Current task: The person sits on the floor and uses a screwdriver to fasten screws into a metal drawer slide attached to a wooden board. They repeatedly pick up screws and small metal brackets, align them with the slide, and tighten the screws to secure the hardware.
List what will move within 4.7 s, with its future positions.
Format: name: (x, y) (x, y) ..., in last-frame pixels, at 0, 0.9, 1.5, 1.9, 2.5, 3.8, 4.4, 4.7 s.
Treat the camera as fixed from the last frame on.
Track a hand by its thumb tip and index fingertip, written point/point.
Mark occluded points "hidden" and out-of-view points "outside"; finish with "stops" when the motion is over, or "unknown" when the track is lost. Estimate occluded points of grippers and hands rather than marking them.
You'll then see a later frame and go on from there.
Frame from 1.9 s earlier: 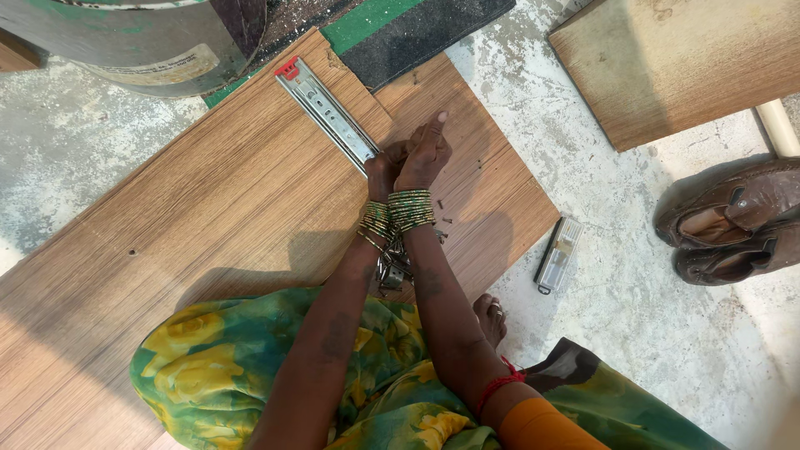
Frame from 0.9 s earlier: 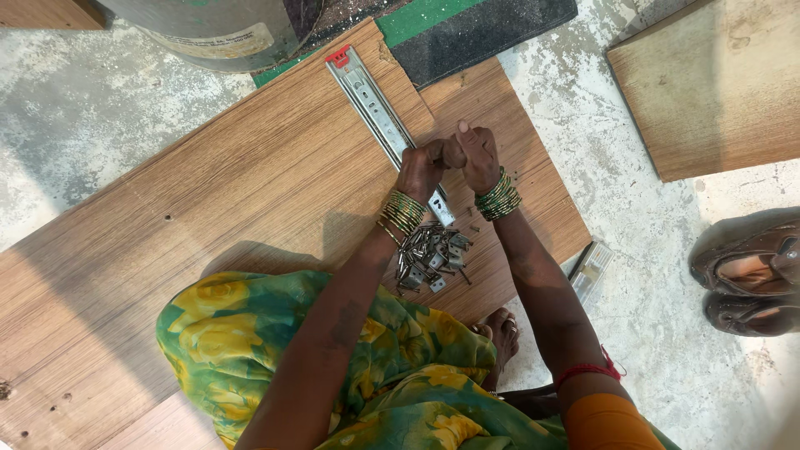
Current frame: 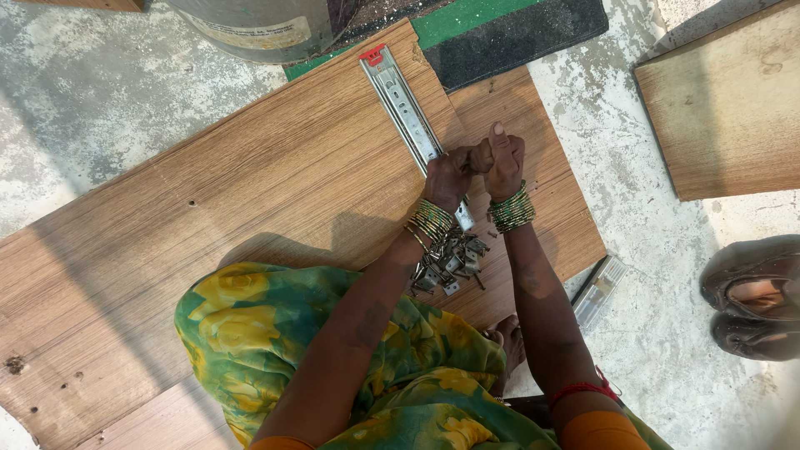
right hand: (500, 126)/(499, 167) (502, 130)/(496, 168) (518, 137)/(491, 146) (519, 128)/(492, 163) (483, 138)/(500, 171) (491, 135)/(496, 168) (506, 134)/(480, 154) (502, 129)/(487, 161)

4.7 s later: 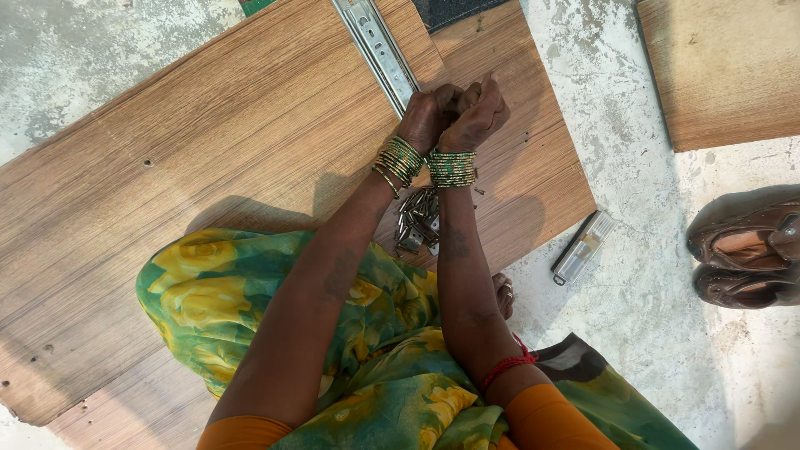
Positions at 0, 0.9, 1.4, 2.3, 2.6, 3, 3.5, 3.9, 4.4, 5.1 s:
left hand: (463, 112)/(462, 96) (412, 138)/(419, 129) (455, 121)/(454, 116) (457, 121)/(457, 119) (458, 125)/(457, 120) (460, 118)/(453, 119) (459, 109)/(457, 114) (460, 115)/(455, 118) (461, 122)/(454, 120) (455, 109)/(453, 116)
right hand: (496, 77)/(479, 114) (472, 78)/(492, 110) (469, 76)/(450, 91) (513, 74)/(488, 118) (485, 77)/(492, 119) (479, 74)/(475, 114) (489, 86)/(465, 105) (486, 80)/(480, 111) (459, 104)/(459, 96) (505, 77)/(475, 117)

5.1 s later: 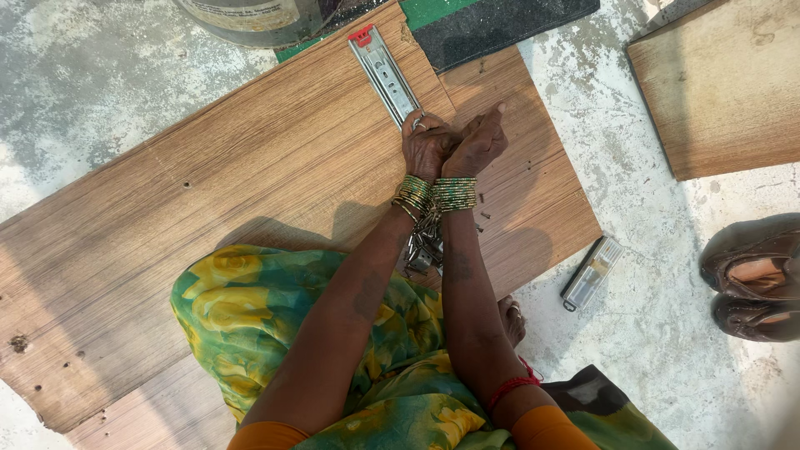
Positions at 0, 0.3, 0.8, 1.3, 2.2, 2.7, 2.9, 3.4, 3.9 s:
right hand: (504, 104)/(478, 141) (493, 99)/(483, 137) (471, 102)/(489, 135) (505, 101)/(476, 139) (477, 97)/(478, 135) (508, 101)/(481, 138) (508, 95)/(490, 136) (470, 103)/(492, 133) (490, 112)/(468, 130)

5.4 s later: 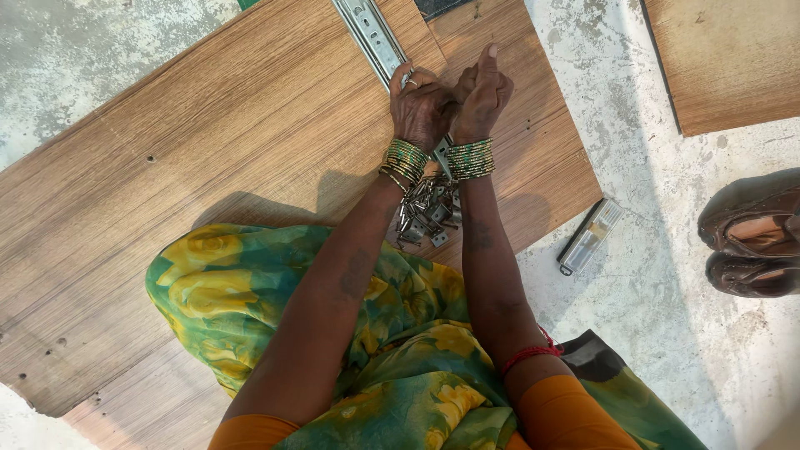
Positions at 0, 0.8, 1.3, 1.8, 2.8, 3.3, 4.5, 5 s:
orange-handled screwdriver: (465, 87) (466, 97) (459, 97) (458, 98) (478, 89) (489, 93) (486, 98) (476, 91)
right hand: (497, 49)/(484, 98) (473, 75)/(468, 78) (483, 59)/(478, 103) (452, 74)/(478, 103) (477, 97)/(502, 101) (475, 100)/(495, 115) (472, 104)/(495, 121) (487, 108)/(495, 94)

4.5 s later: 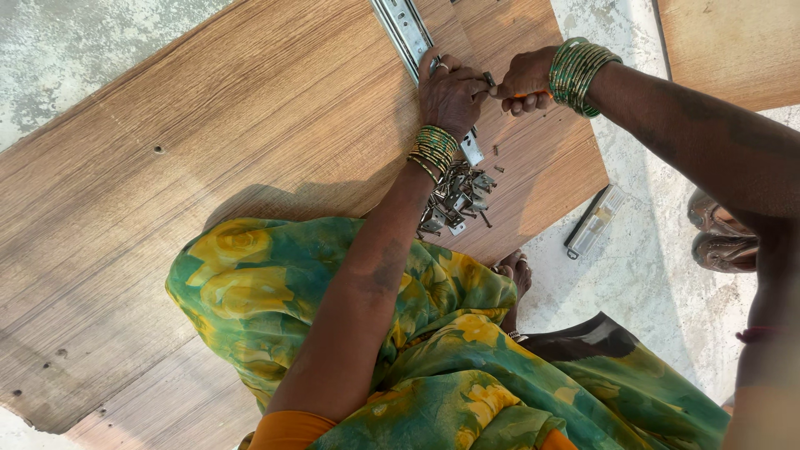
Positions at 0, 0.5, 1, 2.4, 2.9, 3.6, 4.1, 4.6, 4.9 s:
orange-handled screwdriver: (504, 90) (495, 83) (509, 85) (511, 89) (501, 96) (481, 97) (501, 94) (496, 79) (500, 84)
left hand: (489, 89)/(487, 92) (485, 99)/(487, 81) (431, 161)/(441, 152) (470, 118)/(471, 97) (467, 112)/(479, 88) (469, 91)/(471, 97) (479, 99)/(478, 94) (481, 91)/(478, 96) (476, 91)/(479, 92)
right hand: (489, 96)/(511, 114) (506, 100)/(513, 87) (503, 98)/(513, 103) (507, 103)/(522, 102) (503, 115)/(519, 101) (483, 104)/(499, 107) (521, 54)/(517, 40) (545, 46)/(510, 90) (530, 47)/(513, 98)

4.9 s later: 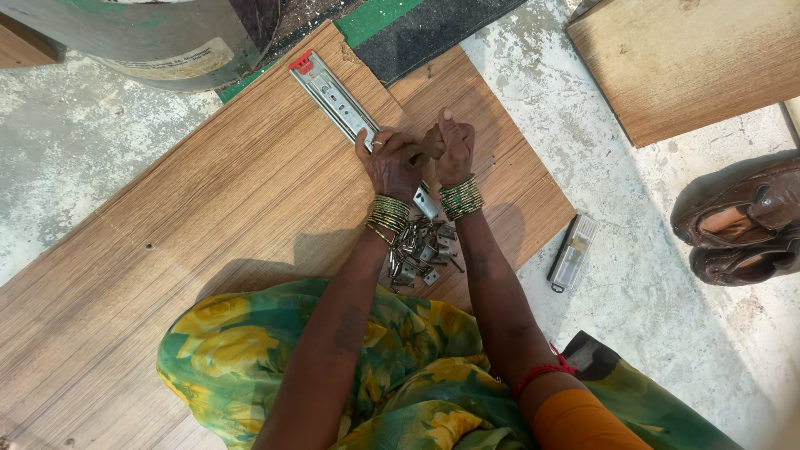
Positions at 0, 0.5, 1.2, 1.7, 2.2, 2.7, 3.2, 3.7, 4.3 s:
left hand: (421, 150)/(423, 151) (421, 159)/(422, 147) (425, 147)/(426, 145) (416, 142)/(415, 144) (425, 149)/(421, 146) (426, 150)/(424, 142) (418, 144)/(420, 139) (420, 148)/(418, 146) (400, 150)/(416, 146)
right hand: (449, 112)/(448, 153) (454, 107)/(450, 146) (456, 104)/(437, 136) (464, 104)/(439, 142) (446, 105)/(456, 142) (450, 103)/(442, 132) (459, 110)/(444, 143) (434, 116)/(445, 145) (441, 114)/(454, 142)

